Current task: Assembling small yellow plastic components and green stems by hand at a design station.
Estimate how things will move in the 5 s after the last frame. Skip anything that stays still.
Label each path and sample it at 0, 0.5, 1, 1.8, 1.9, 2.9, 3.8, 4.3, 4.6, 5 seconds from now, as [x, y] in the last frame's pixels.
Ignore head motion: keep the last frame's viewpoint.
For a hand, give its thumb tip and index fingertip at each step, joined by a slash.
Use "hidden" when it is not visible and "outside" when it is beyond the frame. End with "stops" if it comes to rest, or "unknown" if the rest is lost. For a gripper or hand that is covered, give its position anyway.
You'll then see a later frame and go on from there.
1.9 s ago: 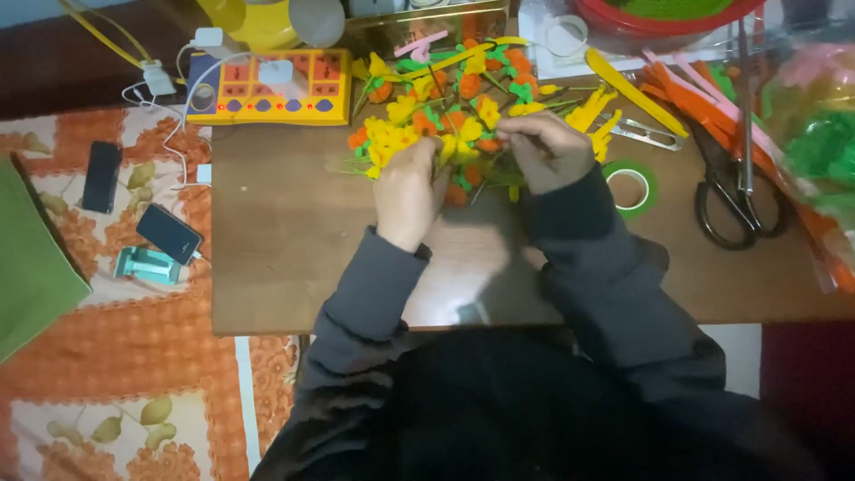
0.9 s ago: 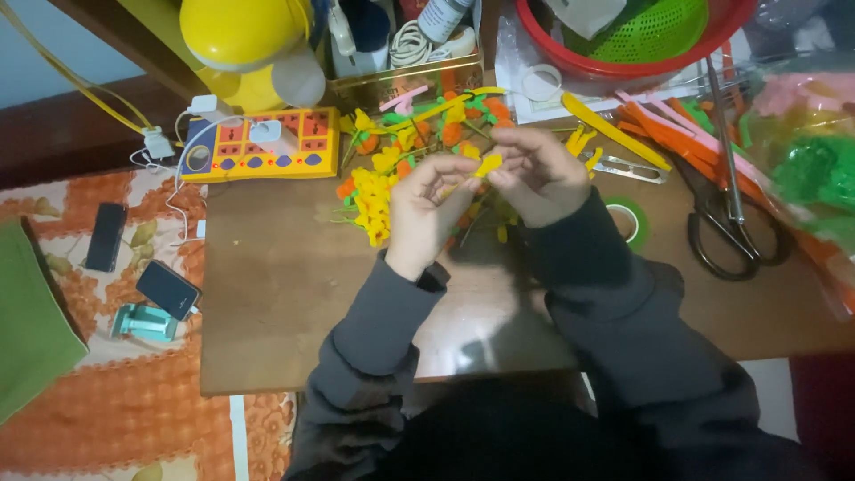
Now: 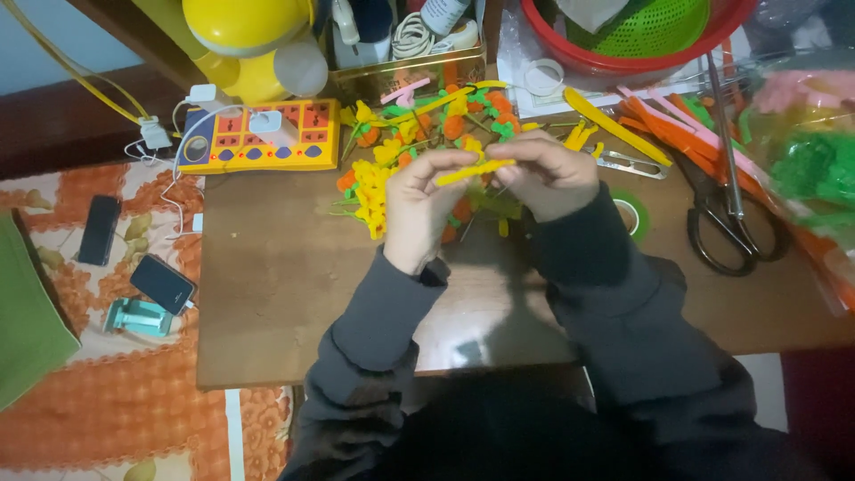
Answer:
left hand: [472, 175]/[469, 150] [472, 169]/[473, 154] [476, 176]/[478, 156] [473, 174]/[478, 161] [471, 174]/[477, 162] [480, 177]/[485, 165] [473, 173]/[481, 159] [472, 178]/[487, 165] [472, 181]/[489, 168] [476, 175]/[485, 158]
right hand: [508, 166]/[492, 144] [475, 172]/[467, 159] [490, 165]/[485, 147] [479, 178]/[464, 172] [478, 177]/[466, 173] [483, 176]/[478, 168] [490, 170]/[480, 155] [487, 176]/[484, 168] [484, 179]/[486, 179] [484, 170]/[483, 175]

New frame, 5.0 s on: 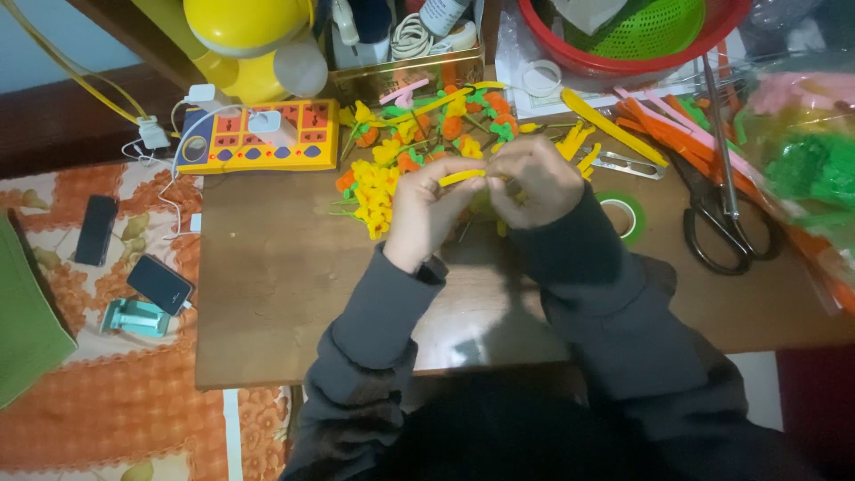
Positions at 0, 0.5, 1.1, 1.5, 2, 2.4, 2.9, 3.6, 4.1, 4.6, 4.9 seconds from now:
left hand: [476, 173]/[485, 157] [474, 178]/[477, 170] [471, 174]/[474, 167] [479, 178]/[481, 175] [476, 178]/[477, 168] [465, 167]/[465, 158] [476, 172]/[474, 163] [475, 172]/[472, 155] [476, 171]/[475, 156] [479, 175]/[482, 167] [483, 177]/[486, 170]
right hand: [484, 168]/[483, 174] [479, 171]/[483, 176] [484, 176]/[484, 151] [481, 173]/[479, 166] [476, 178]/[475, 177] [492, 169]/[502, 119] [491, 166]/[487, 139] [500, 160]/[495, 147] [493, 159]/[488, 145] [491, 171]/[486, 160] [492, 172]/[488, 168]

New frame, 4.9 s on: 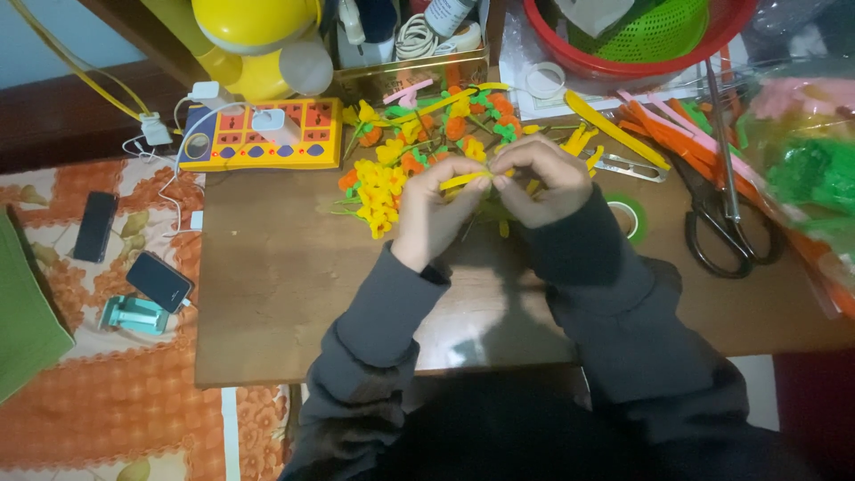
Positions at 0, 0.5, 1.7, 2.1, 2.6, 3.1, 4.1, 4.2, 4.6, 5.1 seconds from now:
right hand: [496, 173]/[492, 169] [488, 175]/[487, 176] [499, 177]/[496, 157] [496, 177]/[489, 165] [492, 178]/[484, 175] [494, 174]/[489, 191] [489, 185]/[485, 156] [491, 179]/[484, 155] [487, 176]/[488, 170] [488, 179]/[484, 179]

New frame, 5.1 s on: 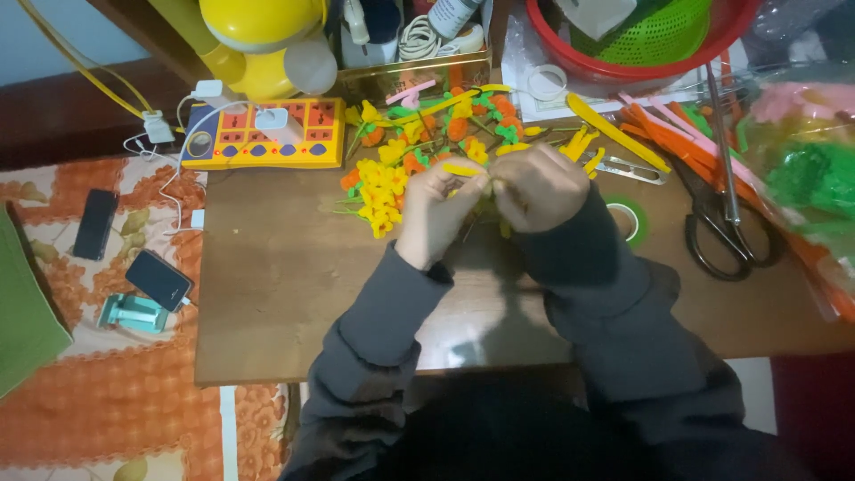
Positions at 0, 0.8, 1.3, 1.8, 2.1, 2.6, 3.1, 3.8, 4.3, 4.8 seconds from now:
yellow pipe-cleaner bud with green tape: [473, 171] [478, 175] [474, 178] [467, 178] [476, 175] [483, 177] [484, 172] [478, 176] [488, 169] [490, 164]
right hand: [491, 178]/[487, 178] [492, 178]/[491, 173] [484, 181]/[482, 180] [485, 172]/[481, 178] [489, 176]/[482, 162] [494, 172]/[487, 168] [497, 170]/[492, 165] [492, 176]/[490, 173] [490, 169]/[489, 148] [501, 165]/[503, 151]

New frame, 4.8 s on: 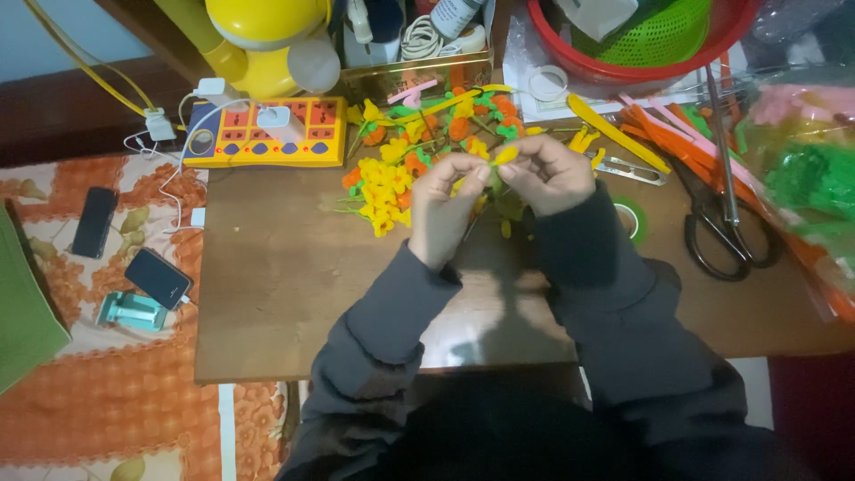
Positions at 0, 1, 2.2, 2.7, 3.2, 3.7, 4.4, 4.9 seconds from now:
yellow pipe-cleaner bud with green tape: [492, 164] [489, 170] [502, 162] [497, 168] [497, 167] [502, 163] [487, 167] [473, 165]
left hand: [485, 168]/[486, 162] [491, 171]/[494, 167] [497, 176]/[501, 165] [495, 174]/[496, 171] [496, 175]/[496, 168] [504, 177]/[502, 168] [490, 170]/[484, 151] [474, 162]/[477, 151]
right hand: [503, 165]/[505, 151] [507, 167]/[510, 156] [509, 166]/[512, 161] [500, 169]/[507, 162] [508, 161]/[503, 158] [514, 163]/[513, 157] [497, 180]/[498, 172] [511, 168]/[499, 156]

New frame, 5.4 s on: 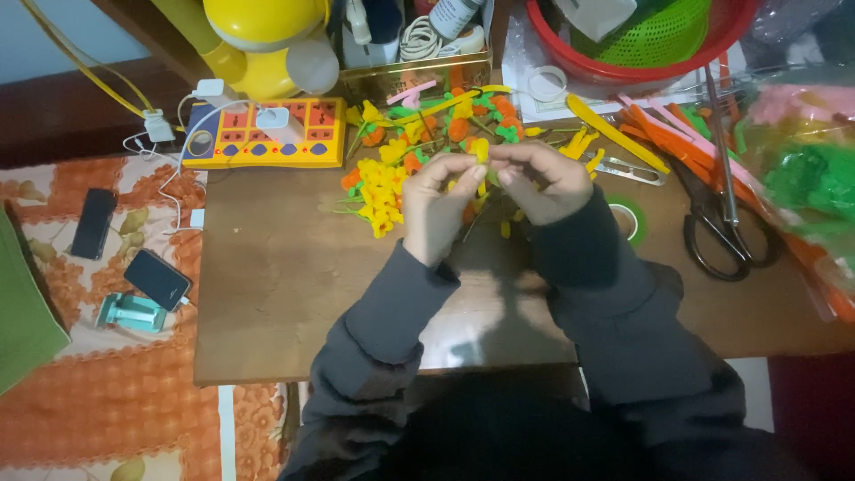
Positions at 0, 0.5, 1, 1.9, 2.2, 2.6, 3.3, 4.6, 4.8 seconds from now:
yellow pipe-cleaner bud with green tape: [481, 168] [478, 171] [485, 176] [494, 171] [504, 166] [508, 169] stops
left hand: [482, 168]/[482, 162] [485, 166]/[479, 164] [493, 178]/[487, 177] [499, 178]/[498, 173] [502, 180]/[501, 173] [521, 193]/[501, 160] [496, 179]/[506, 182] stops
right hand: [504, 169]/[494, 152] [502, 173]/[502, 141] [487, 180]/[491, 163] [496, 166]/[507, 166] [506, 162]/[511, 161] [509, 165]/[513, 168] [517, 164]/[511, 168] stops

